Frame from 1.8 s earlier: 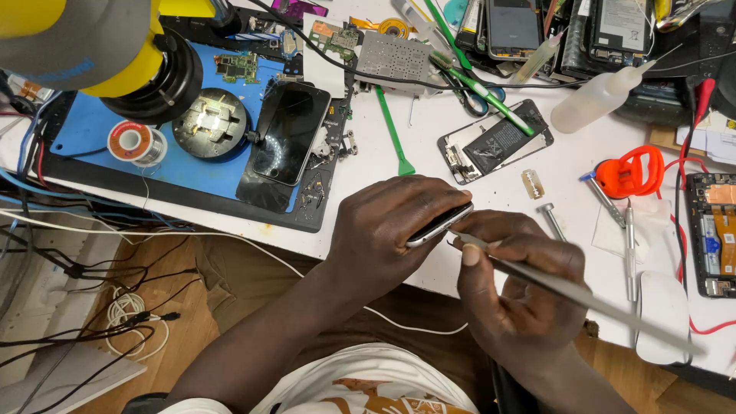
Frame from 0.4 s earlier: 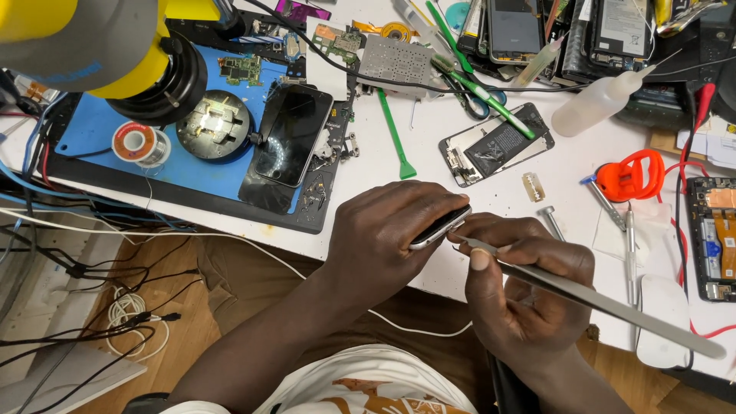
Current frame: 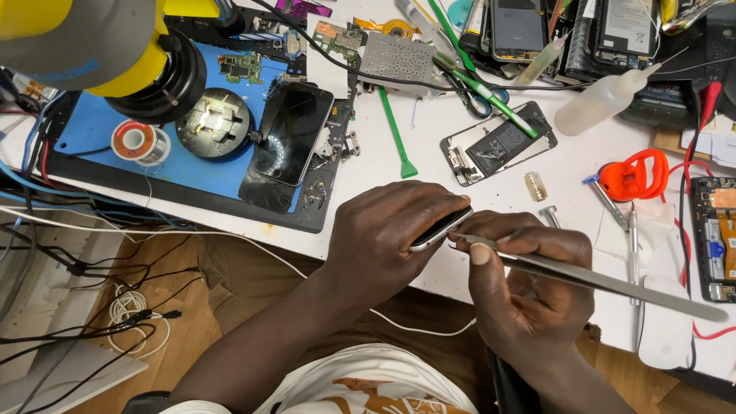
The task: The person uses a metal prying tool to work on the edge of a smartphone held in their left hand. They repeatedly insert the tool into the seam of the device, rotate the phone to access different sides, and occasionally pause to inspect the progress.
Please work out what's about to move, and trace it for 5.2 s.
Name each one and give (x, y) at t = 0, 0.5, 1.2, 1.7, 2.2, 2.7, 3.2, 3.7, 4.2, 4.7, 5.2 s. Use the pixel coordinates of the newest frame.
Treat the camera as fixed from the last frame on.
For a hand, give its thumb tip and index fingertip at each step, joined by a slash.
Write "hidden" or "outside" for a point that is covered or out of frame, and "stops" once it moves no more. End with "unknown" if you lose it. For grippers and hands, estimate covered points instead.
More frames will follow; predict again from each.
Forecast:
silver smartphone with black screen: (440, 229) (442, 228) (439, 231) (427, 237) (426, 254) (410, 236) (413, 265) (407, 263) (411, 264) (412, 266) (413, 273)
long metal tweezers (prying tool): (587, 277) (558, 311) (546, 331) (596, 283) (579, 259) (488, 206) (426, 190) (542, 195) (577, 285) (572, 296) (562, 295)
left hand: (452, 214)/(467, 202) (446, 210)/(469, 201) (444, 212)/(463, 201) (455, 238)/(465, 217) (456, 258)/(462, 233) (451, 239)/(453, 219) (453, 267)/(456, 249) (447, 270)/(452, 248) (448, 270)/(451, 241) (446, 267)/(452, 243) (446, 275)/(450, 252)
right hand: (482, 249)/(509, 247) (472, 256)/(492, 254) (465, 262)/(476, 275) (506, 267)/(539, 265) (516, 269)/(539, 251) (469, 206)/(468, 183) (437, 236)/(432, 220) (471, 236)/(520, 174) (498, 280)/(511, 260) (488, 281)/(524, 273) (469, 276)/(504, 275)

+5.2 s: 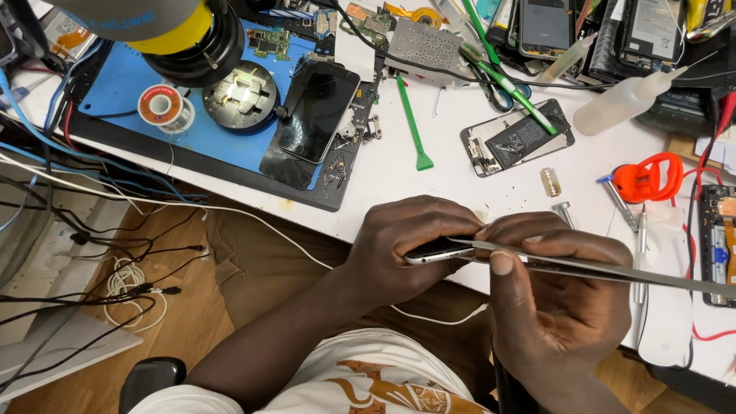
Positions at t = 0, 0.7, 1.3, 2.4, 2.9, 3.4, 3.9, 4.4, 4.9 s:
silver smartphone with black screen: (440, 250) (441, 251) (466, 243) (464, 229) (462, 230) (463, 229) (462, 227) (461, 224) (458, 223)
long metal tweezers (prying tool): (598, 269) (594, 313) (596, 339) (610, 295) (628, 283) (650, 241) (653, 234) (631, 291) (626, 290)
left hand: (473, 253)/(480, 231) (472, 251)/(481, 231) (484, 233)/(497, 218) (471, 212)/(485, 201) (467, 211)/(482, 201) (469, 215)/(483, 199) (477, 215)/(483, 197) (462, 207)/(482, 193) (454, 207)/(479, 193)
right hand: (504, 250)/(539, 250) (500, 270)/(546, 272) (514, 272)/(536, 290) (513, 253)/(540, 263) (521, 253)/(560, 256) (536, 234)/(569, 237) (540, 234)/(571, 237) (519, 255)/(561, 260) (520, 257)/(560, 263)

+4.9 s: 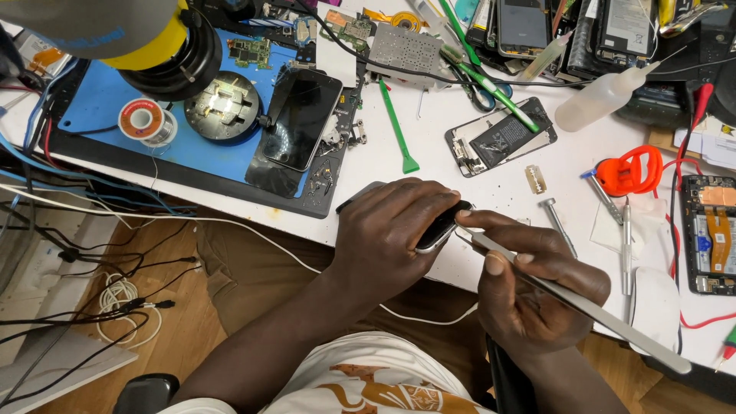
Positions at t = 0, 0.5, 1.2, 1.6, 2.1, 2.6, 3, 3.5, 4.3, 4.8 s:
silver smartphone with black screen: (438, 228) (438, 227) (437, 226) (437, 227) (426, 234) (425, 253) outside (432, 289) (425, 259) (428, 262)
long metal tweezers (prying tool): (573, 300) (579, 293) (574, 287) (597, 241) (574, 215) (648, 219) (429, 182) (407, 144) stops
white charging cable: (287, 253) (287, 253) (287, 253) (287, 253) (287, 253) (287, 253) (287, 253) (280, 258) (250, 301) (253, 308)
left hand: (434, 212)/(457, 197) (443, 208)/(456, 197) (440, 210)/(457, 196) (444, 208)/(456, 193) (457, 224)/(453, 208) (471, 260)/(470, 238) outside (455, 281)/(481, 271) (450, 267)/(469, 247) (452, 262)/(470, 250)
right hand: (496, 260)/(534, 265) (502, 259)/(539, 261) (491, 257)/(520, 257) (507, 228)/(536, 223) (500, 223)/(512, 207) (598, 209)/(587, 194) (422, 201)/(429, 166) (431, 331)/(409, 302) (457, 342)/(442, 322) (450, 316)/(467, 347)

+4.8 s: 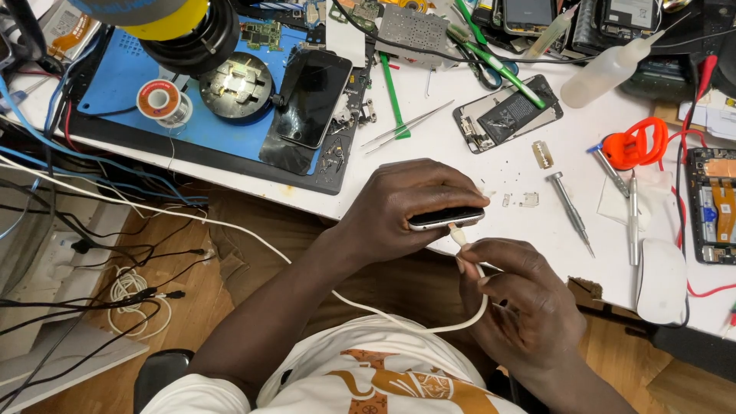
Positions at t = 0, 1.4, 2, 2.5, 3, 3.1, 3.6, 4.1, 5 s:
silver smartphone with black screen: (445, 217) (414, 178) (410, 158) (395, 157) (396, 153) (396, 153) (398, 157) (440, 199) (381, 219)
white charging cable: (282, 255) (251, 248) (273, 235) (275, 229) (284, 229) (286, 231) (286, 234) (262, 217) (262, 217)
left hand: (469, 218)/(487, 202) (471, 235)/(469, 234) (369, 110)/(402, 86) (332, 114)/(387, 84) (338, 110)/(391, 80) (338, 109)/(393, 79) (335, 118)/(387, 86) (362, 161)/(401, 161) (401, 208)/(416, 174)
right hand: (468, 268)/(486, 294) (473, 230)/(449, 222) (445, 220)/(431, 222) (424, 226)/(415, 236) (423, 226)/(412, 234) (422, 226)/(409, 230) (439, 233)/(424, 216) (468, 202)/(473, 189) (409, 210)/(402, 196)

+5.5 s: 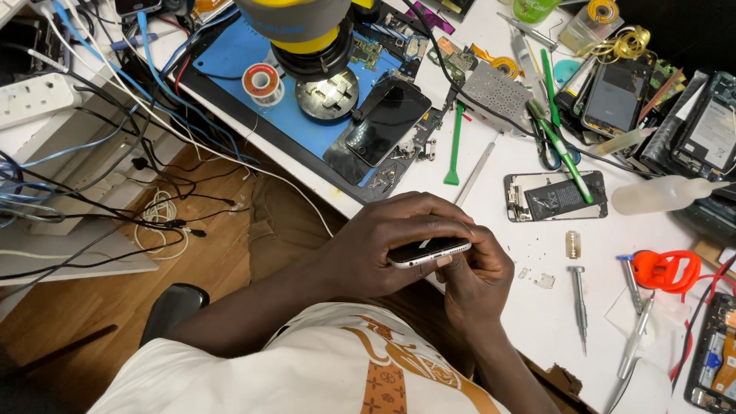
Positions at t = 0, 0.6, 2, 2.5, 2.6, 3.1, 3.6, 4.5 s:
silver smartphone with black screen: (429, 250) (427, 258) (425, 306) (419, 284) (415, 284) (427, 246) (427, 241) (439, 245)
left hand: (452, 259)/(475, 237) (449, 266)/(471, 241) (410, 304)/(461, 301) (428, 305)/(448, 323) (422, 311)/(447, 324) (414, 277)/(453, 283) (405, 277)/(464, 281) (423, 281)/(465, 279)
right hand: (447, 252)/(447, 236) (445, 255)/(442, 246) (427, 338)/(429, 323) (452, 327)/(448, 328) (455, 314)/(452, 307) (468, 272)/(463, 260) (473, 273)/(464, 264) (481, 289)/(471, 266)

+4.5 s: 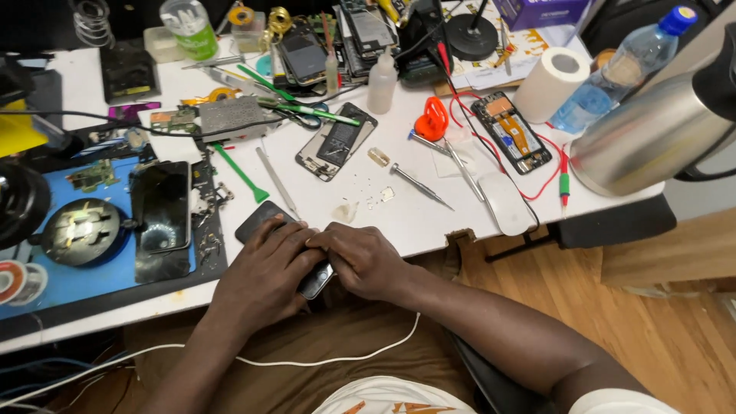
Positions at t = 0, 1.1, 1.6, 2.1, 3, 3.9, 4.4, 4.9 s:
silver smartphone with black screen: (285, 250) (288, 247) (285, 245) (279, 247) (272, 241) stops
small thin metal pin: hidden hidden hidden outside (281, 282) (263, 286) (262, 288) (272, 282)
left hand: (309, 285)/(324, 251) (328, 298)/(329, 251) (326, 296)/(323, 250) (297, 267)/(305, 249) (270, 289)/(255, 305) (242, 294)/(235, 312) (241, 298)/(235, 307) (258, 311)/(260, 289)
right hand: (327, 245)/(303, 239) (504, 44)/(507, 35) (506, 32)/(518, 30) (523, 61)/(531, 32) (301, 280)/(298, 278) (291, 285)/(281, 283) (284, 289)/(276, 288) (294, 285)/(301, 291)

